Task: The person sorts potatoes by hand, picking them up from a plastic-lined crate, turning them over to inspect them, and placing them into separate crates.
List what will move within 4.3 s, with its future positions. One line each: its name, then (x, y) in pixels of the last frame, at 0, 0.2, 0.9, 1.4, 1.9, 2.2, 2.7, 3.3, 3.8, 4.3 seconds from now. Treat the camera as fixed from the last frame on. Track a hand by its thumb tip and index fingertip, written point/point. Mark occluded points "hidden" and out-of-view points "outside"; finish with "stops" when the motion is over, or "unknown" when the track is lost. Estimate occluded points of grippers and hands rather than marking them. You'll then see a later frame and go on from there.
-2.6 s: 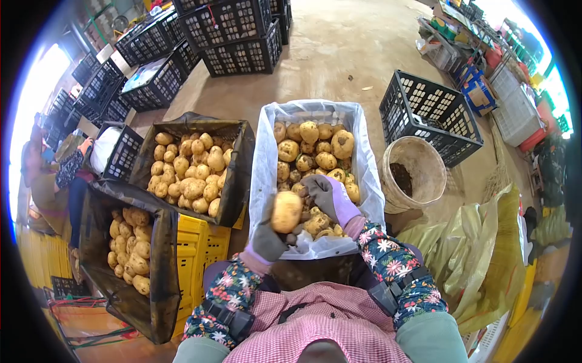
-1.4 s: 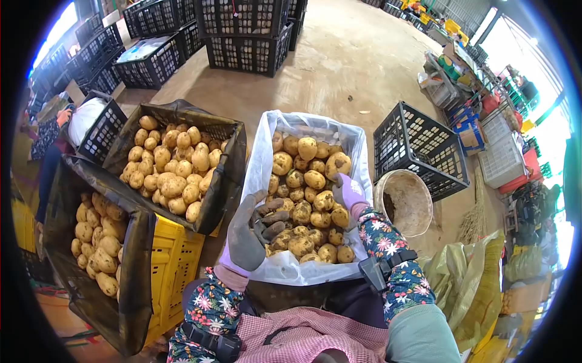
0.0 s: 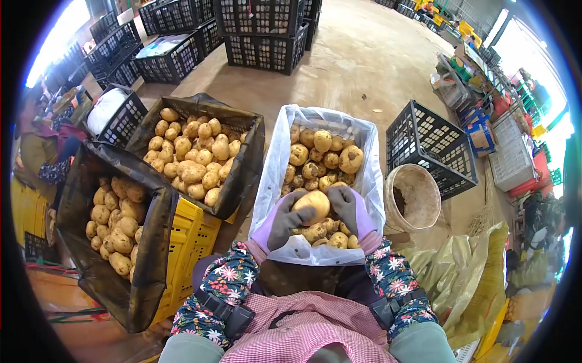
long yellow potato: hidden hidden hidden (319, 183) (314, 204) (313, 199) (309, 197) (124, 161) hidden hidden
left hand: (311, 213)/(315, 196) (291, 188)/(311, 197) (179, 163)/(193, 152) (287, 181)/(288, 174) (310, 219)/(304, 188) (314, 217)/(305, 181) (306, 204)/(304, 183) (114, 183)/(131, 151) (260, 171)/(269, 170) (250, 177)/(263, 172)
right hand: (329, 193)/(321, 199) (319, 189)/(313, 181) (342, 196)/(333, 181) (324, 190)/(319, 170) (342, 185)/(334, 180) (323, 196)/(321, 181) (340, 181)/(332, 176) (348, 181)/(347, 183) (329, 186)/(326, 175) (334, 189)/(330, 172)

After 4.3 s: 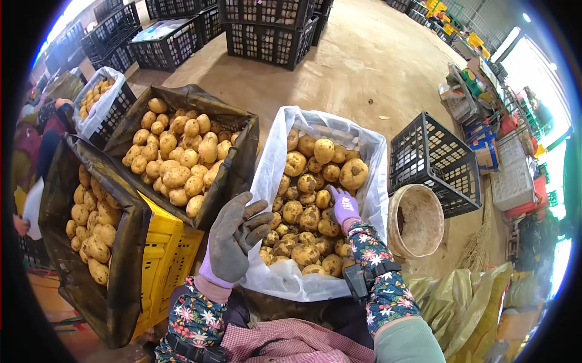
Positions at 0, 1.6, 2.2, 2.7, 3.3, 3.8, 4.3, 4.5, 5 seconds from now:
round speckled potato: hidden hidden hidden (306, 189) (308, 249) (302, 226) (322, 225) (323, 226) (323, 230)
left hand: (233, 204)/(250, 195) (264, 207)/(293, 208) (204, 185)/(233, 178) (270, 203)/(282, 200) (293, 225)/(318, 239) (289, 218)/(306, 214) (296, 214)/(306, 218) (320, 226)/(314, 206) (307, 221)/(306, 210)
right hand: (332, 206)/(329, 187) (356, 212)/(343, 201) (319, 198)/(325, 191) (301, 194)/(307, 182) (321, 229)/(314, 227) (307, 235)/(320, 203) (313, 246)/(325, 205) (349, 221)/(329, 211) (344, 217)/(320, 225)

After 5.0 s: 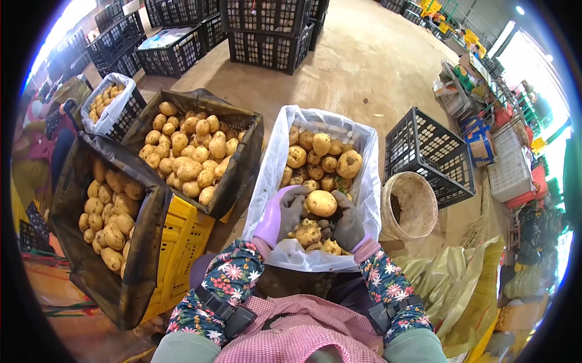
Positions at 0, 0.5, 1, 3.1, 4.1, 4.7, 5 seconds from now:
round speckled potato: (321, 203) (171, 159) hidden hidden hidden hidden hidden
pale yellow potato: (321, 143) (321, 143) (320, 140) (161, 180) hidden hidden hidden
large muddy potato: (296, 156) (296, 156) (296, 156) (296, 156) (313, 160) (331, 201) (330, 203)
left hand: (307, 195)/(306, 188) (153, 171)/(175, 150) (259, 168)/(267, 165) (142, 183)/(166, 163) (247, 172)/(265, 173) (338, 218)/(313, 178) (331, 204)/(311, 189)
right hand: (338, 191)/(318, 199) (330, 183)/(326, 184) (311, 143)/(325, 137) (344, 180)/(336, 180) (323, 159)/(313, 153) (347, 220)/(335, 185) (332, 224)/(331, 186)

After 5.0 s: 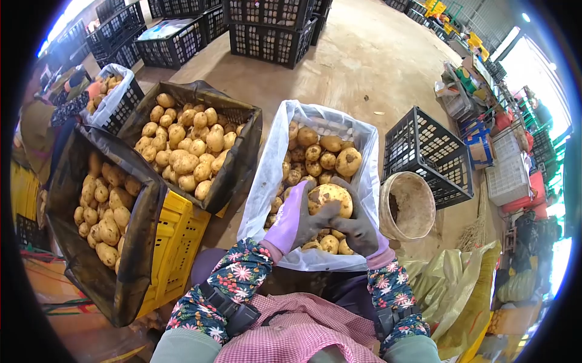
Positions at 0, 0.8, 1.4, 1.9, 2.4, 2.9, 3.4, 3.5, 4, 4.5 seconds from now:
large muddy potato: (329, 202) (330, 204) (308, 207) (126, 181) hidden hidden hidden hidden hidden hidden
oval speckled potato: hidden hidden hidden hidden hidden hidden hidden hidden (297, 193) (312, 210)
left hand: (330, 203)/(310, 187) (297, 183)/(302, 187) (285, 180)/(317, 184) (104, 188)/(126, 165) (254, 171)/(261, 166) (275, 174)/(287, 173) (257, 171)/(269, 169) (256, 169)/(268, 168) (256, 171)/(269, 169) (324, 225)/(308, 182)
right hand: (331, 225)/(331, 185) (328, 228)/(334, 183) (313, 210)/(320, 184) (363, 182)/(355, 175) (321, 198)/(323, 188) (329, 194)/(325, 193) (285, 214)/(287, 200) (284, 208)/(285, 201) (297, 183)/(286, 192) (312, 229)/(316, 195)

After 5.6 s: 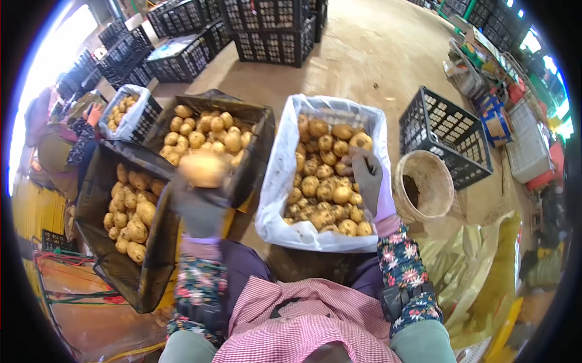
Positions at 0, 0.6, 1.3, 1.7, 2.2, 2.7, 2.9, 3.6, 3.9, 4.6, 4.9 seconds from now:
smooth yellow potato: hidden hidden (327, 192) (313, 183) (297, 192) hidden hidden hidden hidden hidden hidden
large smooth potato: (343, 132) (343, 132) (343, 132) (343, 132) (343, 132) (343, 132) (343, 132) (337, 159) (324, 189) (311, 175) (297, 183)
left hand: (179, 173)/(203, 158) (269, 158)/(280, 159) (329, 207)/(324, 169) (314, 191)/(311, 169) (304, 204)/(294, 177) (163, 173)/(175, 161) (259, 155)/(274, 156) (294, 169)/(297, 165) (334, 213)/(308, 164) (281, 163)/(314, 166) (271, 169)/(294, 169)
right hand: (356, 156)/(351, 151) (337, 196)/(338, 187) (338, 173)/(321, 185) (318, 176)/(317, 169) (305, 175)/(305, 174) (325, 187)/(328, 184) (333, 162)/(335, 149) (346, 144)/(333, 151) (333, 180)/(326, 176) (309, 189)/(322, 156) (330, 164)/(329, 160)

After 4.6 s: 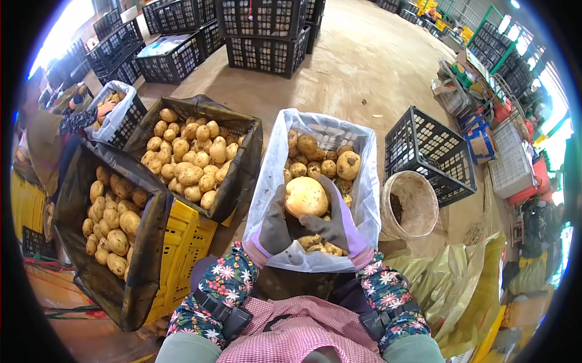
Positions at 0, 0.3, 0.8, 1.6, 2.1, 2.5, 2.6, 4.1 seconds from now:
large smooth potato: (306, 198) (291, 207) hidden hidden hidden hidden hidden hidden
large oblong potato: (306, 144) (306, 144) (306, 144) (322, 170) (310, 212) (321, 202) (324, 198) (272, 211)
left hand: (275, 186)/(308, 189) (265, 191)/(288, 191) (141, 191)/(174, 169) (279, 190)/(289, 189) (303, 208)/(311, 198) (321, 211)/(308, 178) (318, 206)/(307, 180) (239, 193)/(273, 189)
right hand: (304, 214)/(318, 179) (326, 188)/(323, 183) (317, 187)/(320, 186) (331, 171)/(319, 163) (306, 227)/(323, 191) (337, 196)/(326, 190) (333, 198)/(334, 187) (313, 191)/(307, 192)

